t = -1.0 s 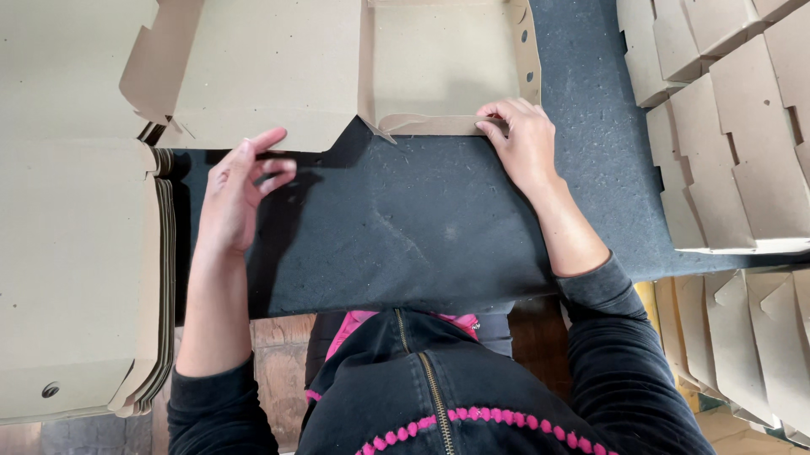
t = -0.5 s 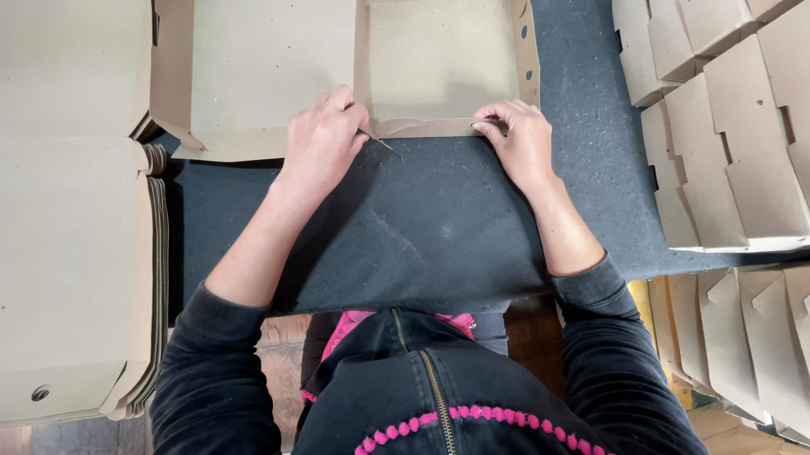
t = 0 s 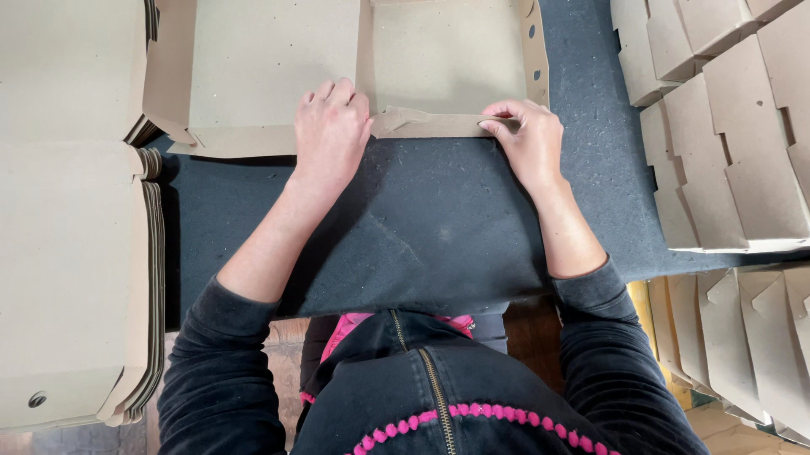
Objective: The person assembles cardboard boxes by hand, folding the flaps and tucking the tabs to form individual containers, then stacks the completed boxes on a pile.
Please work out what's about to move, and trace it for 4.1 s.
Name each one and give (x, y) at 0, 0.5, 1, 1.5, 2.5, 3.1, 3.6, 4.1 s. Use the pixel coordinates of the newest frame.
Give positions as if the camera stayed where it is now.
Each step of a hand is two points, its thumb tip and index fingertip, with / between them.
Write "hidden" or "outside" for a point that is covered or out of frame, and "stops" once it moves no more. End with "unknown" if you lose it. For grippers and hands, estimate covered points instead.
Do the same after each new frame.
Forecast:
brown cardboard box with hinged lid: (361, 70) (373, 71) (431, 74) (440, 80) (444, 72) (444, 85) (415, 92) (456, 79)
left hand: (369, 121)/(359, 117) (355, 132)/(377, 128) (342, 166)/(352, 132) (334, 163)/(330, 145) (277, 128)/(273, 130) (266, 122)/(242, 101) (241, 34)/(168, 24) outside
right hand: (481, 122)/(484, 119) (475, 126)/(486, 126) (551, 131)/(558, 124) (393, 173)/(385, 145) (411, 133)/(412, 135) (407, 131)/(409, 135) (580, 59)/(587, 38) (579, 83)/(562, 95)

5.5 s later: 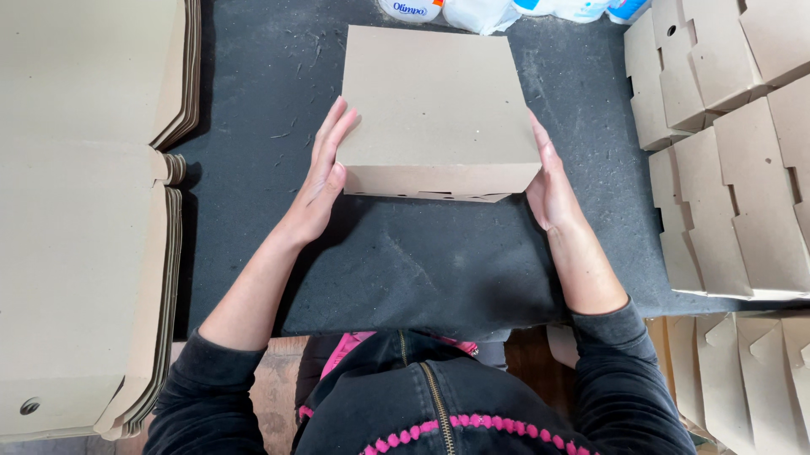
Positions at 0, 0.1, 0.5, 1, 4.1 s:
left hand: (342, 168)/(357, 112) (342, 169)/(356, 111) (339, 161)/(360, 119) (370, 173)/(376, 125) (331, 129)/(334, 104)
right hand: (541, 141)/(522, 109) (553, 142)/(531, 104) (534, 152)/(521, 112) (549, 141)/(549, 108) unknown

